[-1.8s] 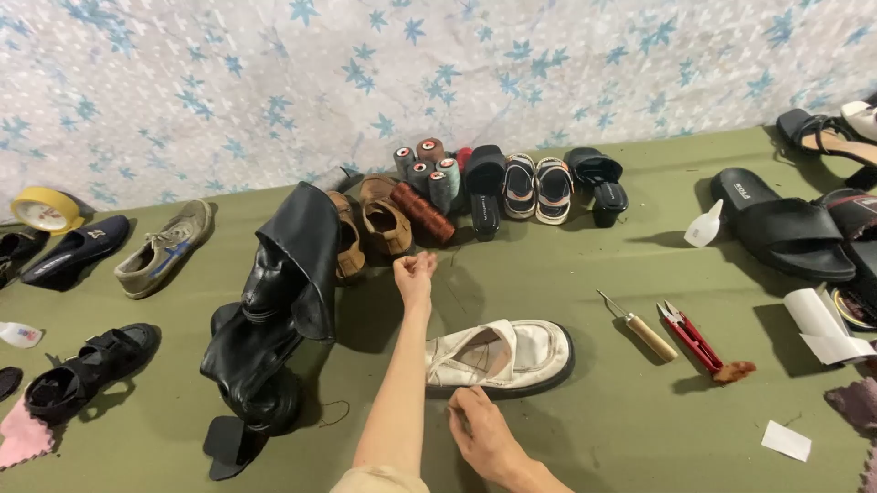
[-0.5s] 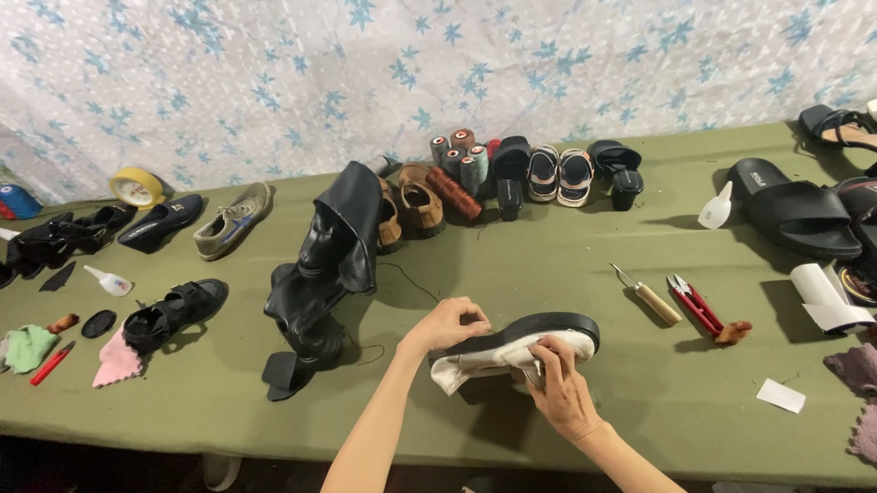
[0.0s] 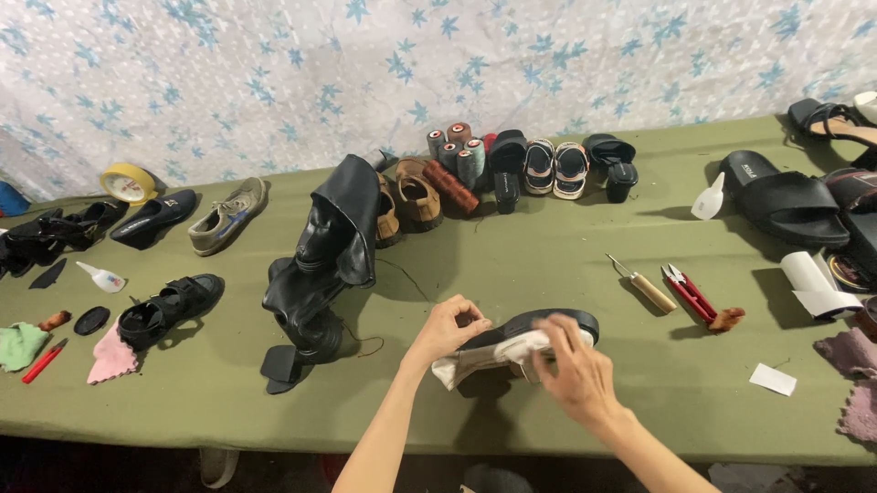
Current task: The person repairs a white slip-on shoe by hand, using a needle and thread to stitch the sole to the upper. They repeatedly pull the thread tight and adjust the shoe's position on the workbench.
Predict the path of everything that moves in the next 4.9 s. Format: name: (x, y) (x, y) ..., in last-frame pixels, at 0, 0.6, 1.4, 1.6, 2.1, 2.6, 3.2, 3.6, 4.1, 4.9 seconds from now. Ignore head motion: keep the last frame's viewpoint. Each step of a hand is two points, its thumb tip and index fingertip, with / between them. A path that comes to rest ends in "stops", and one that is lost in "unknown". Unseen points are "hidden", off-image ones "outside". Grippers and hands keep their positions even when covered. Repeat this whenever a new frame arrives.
white slip-on shoe with black sole: (514, 349) (512, 341) (514, 320) (514, 319) (517, 313) (521, 299) (519, 291) stops
long dark stitching thread: (422, 292) (419, 286) (418, 280) (470, 274) (425, 270) stops
left hand: (489, 322)/(481, 327) (493, 317)/(485, 320) (490, 289)/(481, 290) (468, 275)/(461, 275) (491, 281)/(491, 269) (497, 286)/(506, 282) (501, 287)/(505, 280) (500, 290)/(506, 282) (502, 289)/(505, 280) (504, 296)/(506, 282)
right hand: (534, 350)/(537, 327) (551, 319)/(549, 305) (556, 287)/(549, 276) (557, 285)/(552, 274) (556, 280)/(550, 270) (545, 265)/(542, 257) (553, 271)/(544, 261) (516, 313)/(523, 303) (516, 313)/(514, 310) (515, 344)/(512, 330)

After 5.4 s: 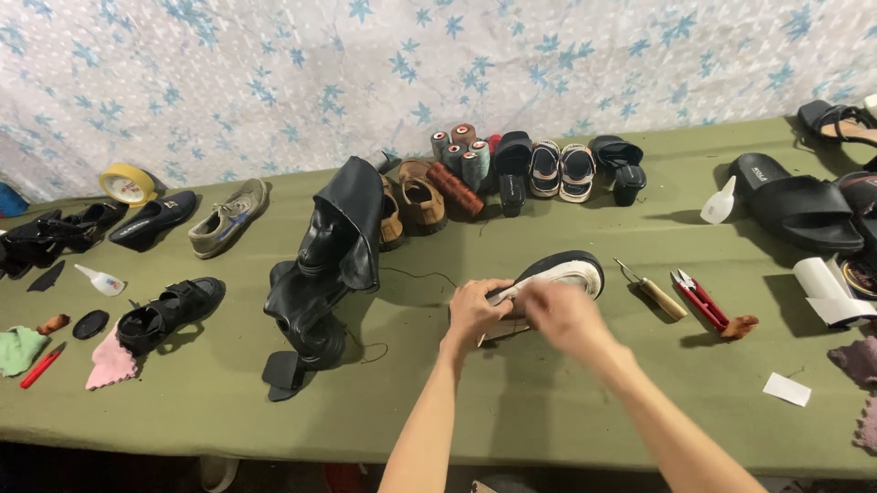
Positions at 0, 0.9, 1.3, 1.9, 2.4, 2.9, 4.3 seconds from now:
white slip-on shoe with black sole: (526, 294) (538, 316) (535, 312) (536, 316) (536, 313) (527, 310) (528, 309)
long dark stitching thread: (426, 275) (433, 266) (430, 268) (431, 270) (430, 268) (430, 271) (416, 312)
left hand: (510, 304)/(513, 288) (509, 301)/(509, 309) (508, 299)/(505, 308) (506, 293)/(503, 304) (501, 293)/(501, 301) (497, 284)/(496, 289) (500, 301)/(506, 296)
right hand: (529, 307)/(525, 302) (531, 370)/(518, 360) (527, 332)/(524, 326) (528, 337)/(537, 346) (532, 375)/(534, 375) (543, 323)/(539, 291) (533, 318)/(537, 291)

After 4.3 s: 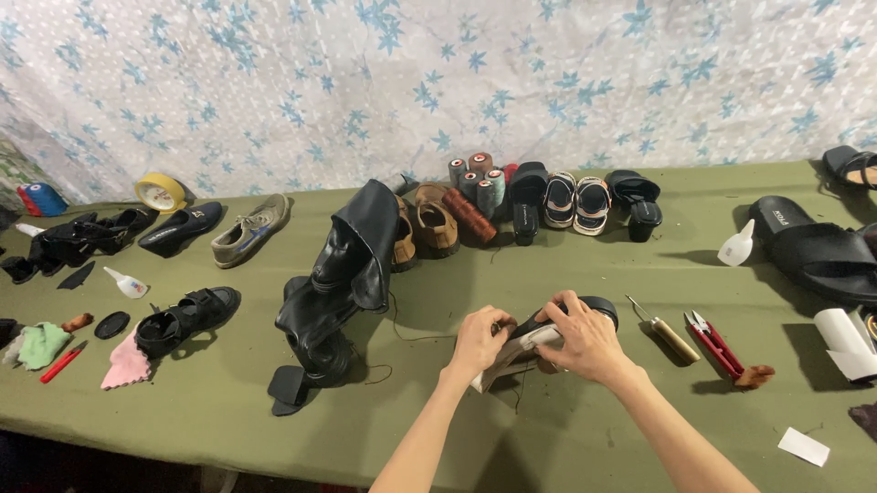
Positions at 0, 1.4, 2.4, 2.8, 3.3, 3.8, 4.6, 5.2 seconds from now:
white slip-on shoe with black sole: (534, 342) (533, 340) (534, 337) (532, 321) (540, 340) stops
wooden-handled stitching awl: (665, 333) (665, 333) (665, 333) (662, 332) (652, 315) (549, 342) (534, 346) (568, 357)
left hand: (507, 332)/(513, 327) (503, 355)/(509, 334) (510, 353)/(513, 335) (501, 319)/(505, 312) (511, 336)/(510, 330) stops
right hand: (539, 352)/(544, 325) (540, 349)/(543, 324) (547, 351)/(546, 327) (672, 360)/(686, 349) (664, 338)/(667, 332) (565, 354)/(555, 341) (523, 362)/(547, 372) (563, 375)/(569, 380)

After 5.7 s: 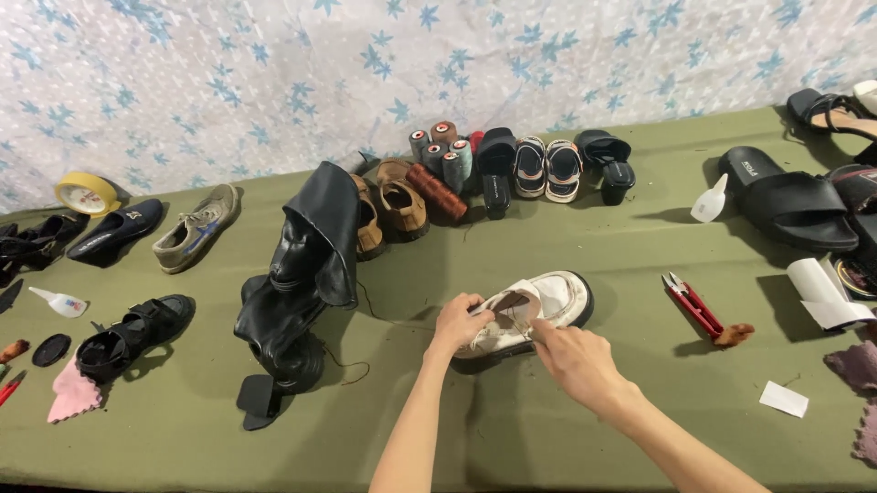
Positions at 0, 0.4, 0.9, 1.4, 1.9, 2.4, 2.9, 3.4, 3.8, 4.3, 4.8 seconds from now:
wooden-handled stitching awl: (529, 331) (524, 319) (523, 313) (520, 314) hidden hidden hidden hidden hidden hidden hidden
right hand: (537, 344)/(536, 329) (534, 332)/(536, 320) (531, 328)/(537, 322) (538, 335)/(540, 330) (531, 322)/(532, 333) (525, 320)/(525, 332) (523, 327)/(521, 339) (518, 322)/(530, 321) (536, 337)/(539, 328) (514, 312)/(527, 332) (519, 309)/(528, 331)

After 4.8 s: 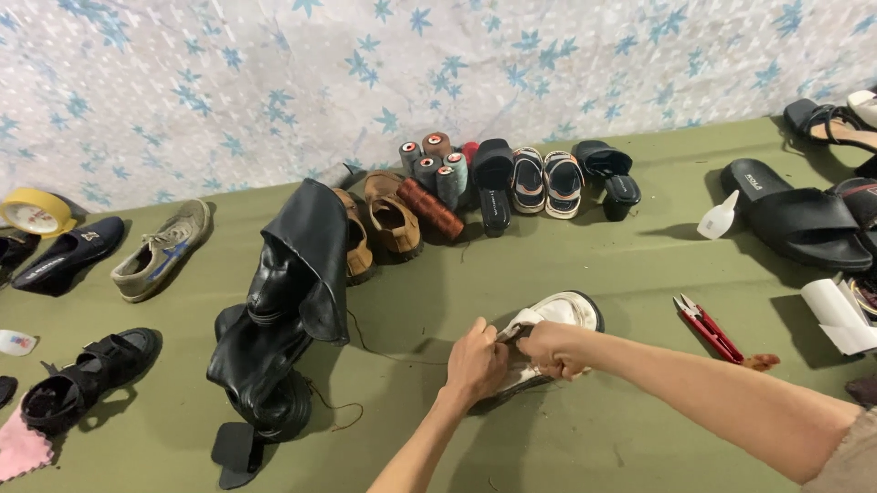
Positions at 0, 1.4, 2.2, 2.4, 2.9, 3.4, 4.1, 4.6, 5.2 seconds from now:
white slip-on shoe with black sole: (533, 346) (549, 389) (559, 382) (556, 376) (549, 353) (529, 325) stops
wooden-handled stitching awl: hidden (547, 419) (556, 416) (555, 412) (550, 386) hidden hidden hidden hidden
left hand: (495, 347)/(490, 351) (517, 441)/(508, 410) (513, 411)/(518, 396) (509, 400)/(519, 386) (514, 369)/(518, 354) (495, 322)/(491, 317) (501, 324)/(495, 321) (499, 321)/(495, 332) (498, 321)/(497, 331)
right hand: (527, 340)/(538, 366) (551, 433)/(554, 418) (555, 421)/(554, 393) (556, 418)/(556, 387) (552, 395)/(552, 385) (533, 344)/(542, 337) (533, 336)/(546, 336) (547, 349)/(538, 332) (522, 336)/(539, 345)

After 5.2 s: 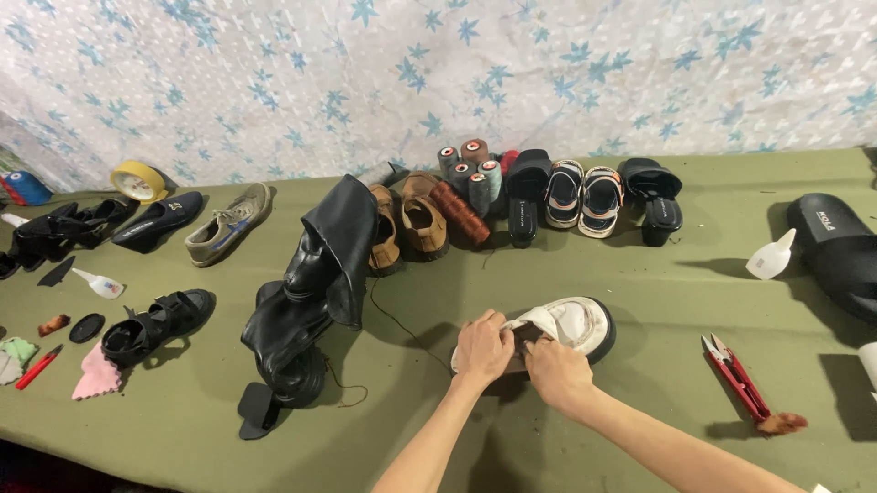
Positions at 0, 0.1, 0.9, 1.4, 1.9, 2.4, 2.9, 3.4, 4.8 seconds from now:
white slip-on shoe with black sole: (534, 342) (534, 343) (545, 382) (543, 395) (545, 382) stops
wooden-handled stitching awl: hidden hidden (547, 401) (545, 408) (544, 413) (547, 413) (547, 410) (550, 417) (550, 420)
left hand: (502, 331)/(500, 340) (502, 330)/(499, 340) (509, 398)/(517, 379) (499, 408)/(505, 397) (500, 395)/(497, 397) (498, 384)/(498, 389) (504, 372)/(506, 377) (507, 372)/(508, 378) (511, 360)/(508, 370)
right hand: (527, 349)/(544, 361) (527, 347)/(545, 361) (545, 412)/(559, 409) (544, 419)/(553, 414) (546, 422)/(543, 409) (544, 423)/(542, 415) (545, 423)/(548, 405) (545, 426)/(560, 437) (541, 430)/(552, 432)

